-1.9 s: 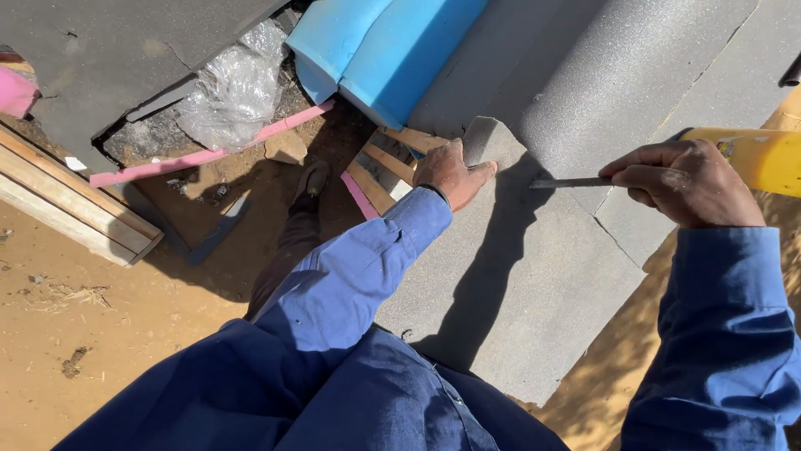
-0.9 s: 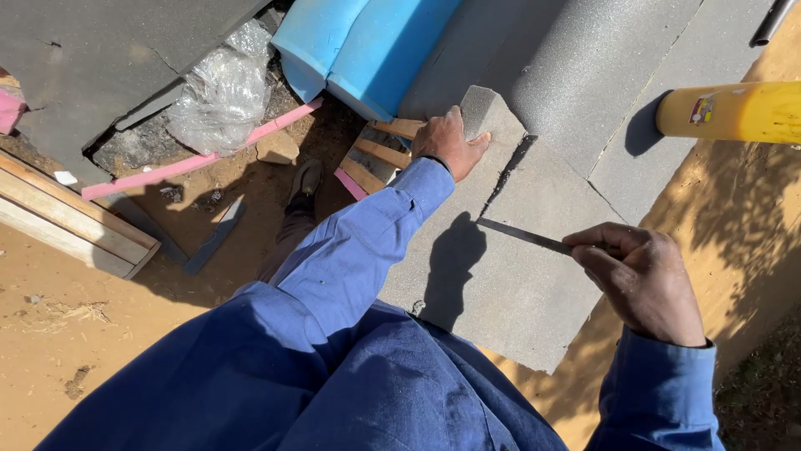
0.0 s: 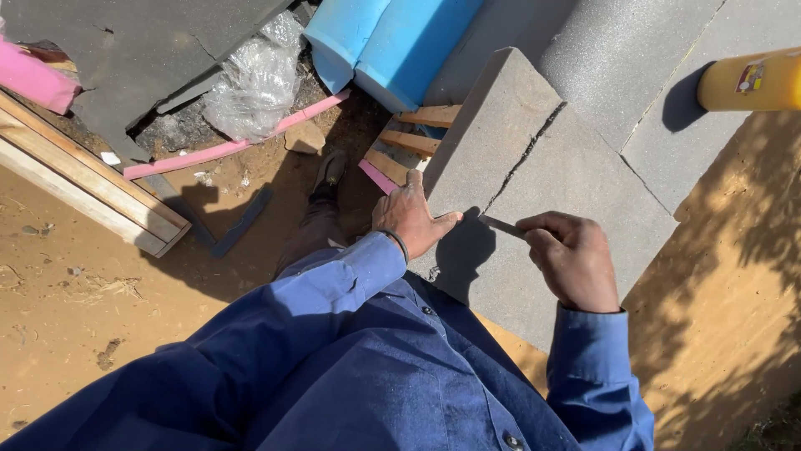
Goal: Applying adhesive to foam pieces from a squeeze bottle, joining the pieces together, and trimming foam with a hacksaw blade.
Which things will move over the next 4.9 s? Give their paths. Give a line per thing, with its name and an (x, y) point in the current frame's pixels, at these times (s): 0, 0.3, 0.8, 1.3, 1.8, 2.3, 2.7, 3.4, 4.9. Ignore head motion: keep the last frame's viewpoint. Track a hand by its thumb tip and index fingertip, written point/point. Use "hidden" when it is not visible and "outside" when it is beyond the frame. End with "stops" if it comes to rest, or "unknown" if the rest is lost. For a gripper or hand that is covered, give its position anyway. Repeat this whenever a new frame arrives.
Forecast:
hacksaw blade: (503, 227) (496, 263) (463, 289) (436, 379) (632, 353) (669, 327) (785, 357) outside (456, 246)
square grey foam sheet: (563, 213) (561, 210) (557, 222) (566, 288) (582, 323) (605, 298) (618, 291) (614, 320) (554, 318)
grey foam strip: (482, 150) (485, 145) (476, 153) (396, 78) (173, 120) (173, 120) (173, 120) (173, 120) hidden
left hand: (455, 215)/(417, 184) (456, 213)/(417, 178) (457, 213)/(415, 172) (390, 170)/(344, 146) (455, 268)/(421, 232) (461, 250)/(434, 233) (452, 245)/(410, 236) (494, 293)/(426, 282) (459, 253)/(438, 246)
right hand: (531, 239)/(513, 229) (523, 285)/(502, 270) (486, 321)/(469, 308) (504, 428)/(485, 420) outside/(615, 422) (687, 450)/(686, 409) outside/(767, 427) outside (442, 235)/(454, 237)

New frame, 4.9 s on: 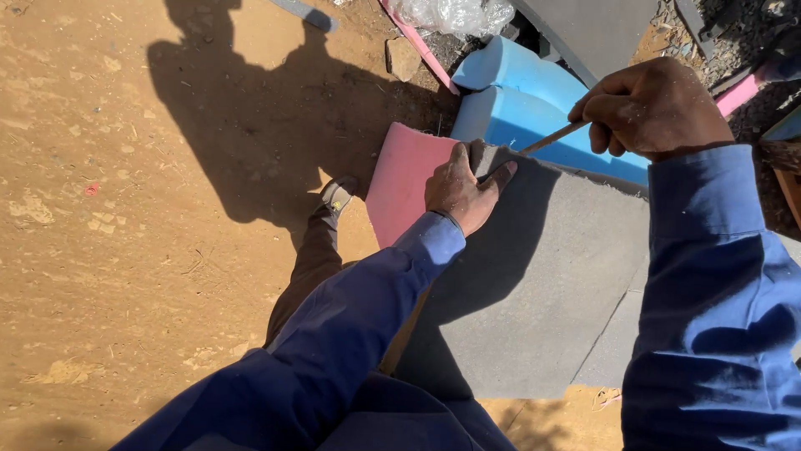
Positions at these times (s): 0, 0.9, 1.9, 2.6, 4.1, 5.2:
hacksaw blade: (552, 138) (559, 245) (532, 308) (462, 307) (462, 450) outside
square grey foam sheet: (538, 276) (519, 312) (497, 352) (517, 335) (499, 425) outside
narrow grey foam strip: hidden (485, 163) (464, 221) (465, 214) (459, 253) (286, 138)
left hand: (512, 164)/(477, 157) (512, 162)/(475, 152) (467, 252)/(438, 245) (456, 239)/(433, 230) (439, 300)/(410, 282) (395, 314)/(382, 297)
right hand: (577, 107)/(566, 128) (634, 251)/(604, 249) (600, 331)/(572, 312) (488, 315)/(474, 308) outside outside

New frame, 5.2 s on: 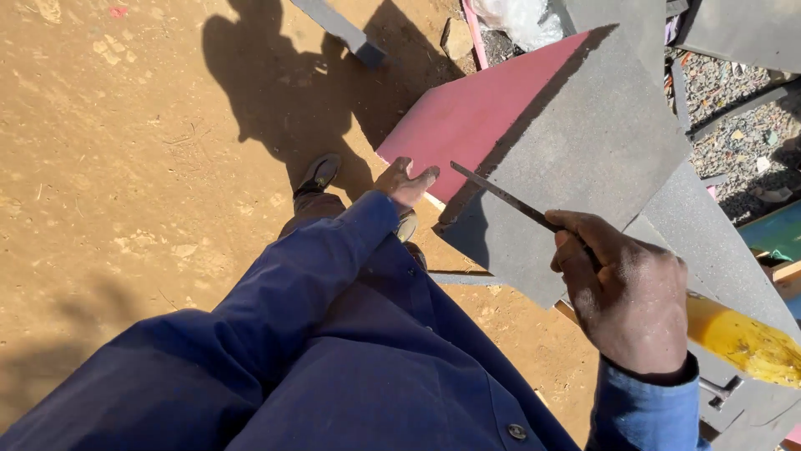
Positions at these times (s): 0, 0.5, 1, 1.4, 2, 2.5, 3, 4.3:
hacksaw blade: (504, 197) (456, 223) (462, 209) (474, 216) (544, 266) (527, 263) (536, 279) (742, 344)
square grey foam sheet: (582, 157) (568, 235) (528, 235) (539, 234) (569, 220) (557, 215) (564, 212) (675, 207)
speckled grey foam strip: hidden hidden hidden hidden (511, 215) (492, 194) (480, 194) (540, 148)
left hand: (434, 164)/(416, 162) (466, 214)/(449, 204) (462, 210)/(453, 209) (463, 206)/(447, 205) (467, 202)/(440, 199) (515, 253)/(500, 249) (514, 252)/(497, 251) (612, 235)/(569, 211)
right hand: (567, 236)/(550, 216) (483, 191)/(484, 194) (479, 186)/(471, 187) (489, 212)/(489, 215) (576, 257)/(558, 258) (551, 260)/(535, 256) (553, 276)/(542, 275) outside

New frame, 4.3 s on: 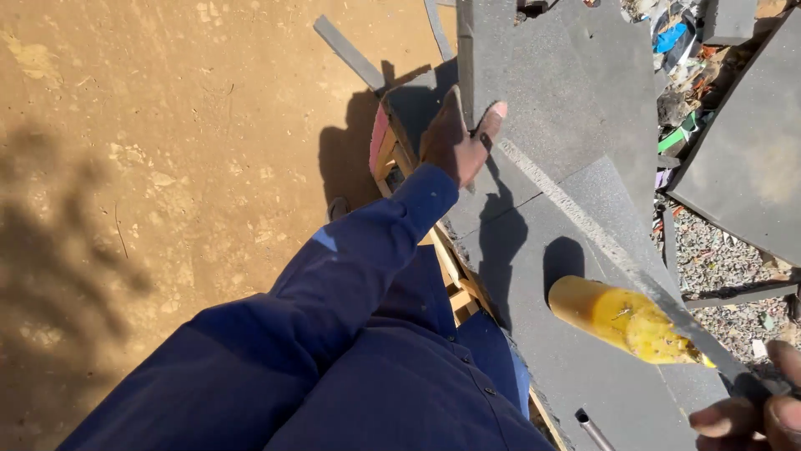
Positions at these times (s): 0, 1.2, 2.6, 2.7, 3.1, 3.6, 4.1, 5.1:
hacksaw blade: (613, 257) (518, 138) (590, 181) (579, 168) (579, 164) (593, 206) (557, 198) (452, 315)
square grey foam sheet: (563, 100) (499, 118) (489, 109) stops
speckled grey foam strip: (471, 69) (582, 212) stops
left hand: (502, 120)/(471, 98) (430, 90)/(421, 59) (585, 155)/(604, 144) (583, 156)/(596, 145) (582, 158)/(609, 141) (505, 200)/(539, 178) (508, 205)/(534, 179) (443, 389)/(461, 390)
right hand: (746, 375)/(730, 330) (483, 198)/(471, 200) (524, 193)/(508, 197) (517, 192)/(502, 198) (518, 190)/(499, 202) (525, 241)/(500, 227) (507, 240)/(490, 239) (442, 399)/(419, 401)

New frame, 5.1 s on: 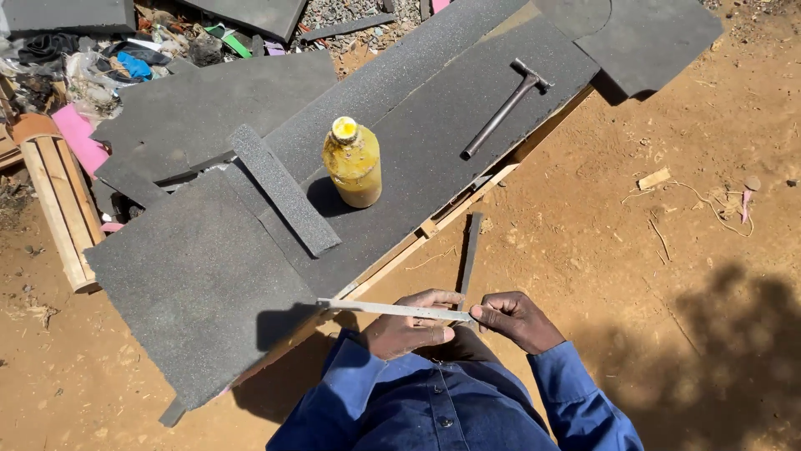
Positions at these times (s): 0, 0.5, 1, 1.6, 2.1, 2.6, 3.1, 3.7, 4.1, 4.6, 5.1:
hacksaw blade: (394, 309) (565, 257) (566, 173) (543, 51) outside outside (577, 3) (567, 5) (639, 42) (668, 22) (598, 65)
left hand: (451, 330)/(457, 296) (613, 257)/(600, 275) (579, 160)/(572, 173) (559, 36)/(550, 52) outside/(644, 14) (665, 43)/(632, 20) (623, 19)/(592, 9) (619, 13)/(583, 8) (613, 77)/(578, 109) (608, 69)/(588, 100) (612, 62)/(603, 94)
right hand: (471, 309)/(478, 330) (623, 298)/(632, 307) (633, 223)/(629, 234) (633, 109)/(622, 106) (661, 47)/(654, 45) outside (623, 6)/outside (613, 16)/outside (694, 1)/(686, 4) outside (593, 60)/(587, 68)

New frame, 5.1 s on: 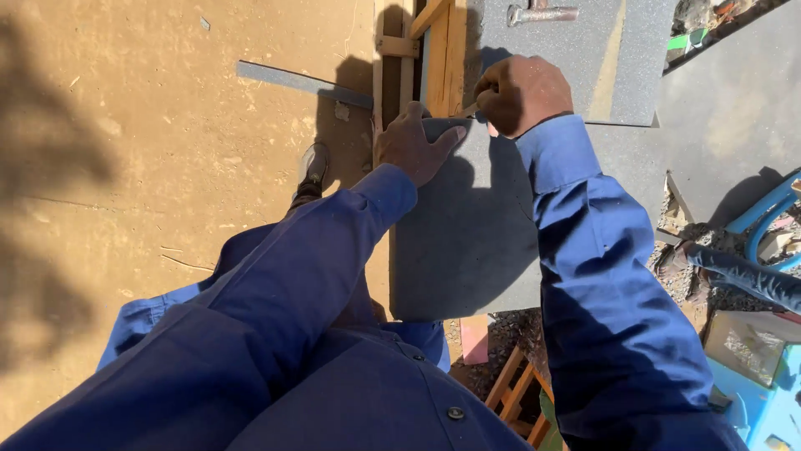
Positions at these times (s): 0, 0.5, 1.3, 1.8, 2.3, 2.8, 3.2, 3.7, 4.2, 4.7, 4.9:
hacksaw blade: (471, 111) (483, 130) (487, 224) (473, 194) (478, 257) (473, 302) (461, 272) (455, 301) (466, 388) (424, 383) (409, 382)
wide notched grey foam offcut: hidden hidden (445, 215) (441, 196) (443, 191) (448, 189) (437, 186) (431, 182) (382, 151) outside outside
left hand: (462, 129)/(425, 120) (455, 127)/(427, 121) (457, 128)/(425, 109) (433, 232)/(384, 209) (432, 240)/(395, 228) (433, 243)/(395, 229) (430, 238)/(386, 218) (424, 234)/(385, 220) (381, 211)/(360, 195) outside/(505, 435) (486, 375)/(463, 326)
right hand: (486, 94)/(478, 97) (505, 126)/(488, 128) (518, 235)/(500, 226) (482, 202)/(478, 192) (501, 280)/(493, 268) (484, 327)/(487, 316) (463, 290)/(468, 284) (452, 327)/(462, 327) (463, 438)/(476, 420) (403, 449)/(399, 436) (409, 450)/(401, 442)

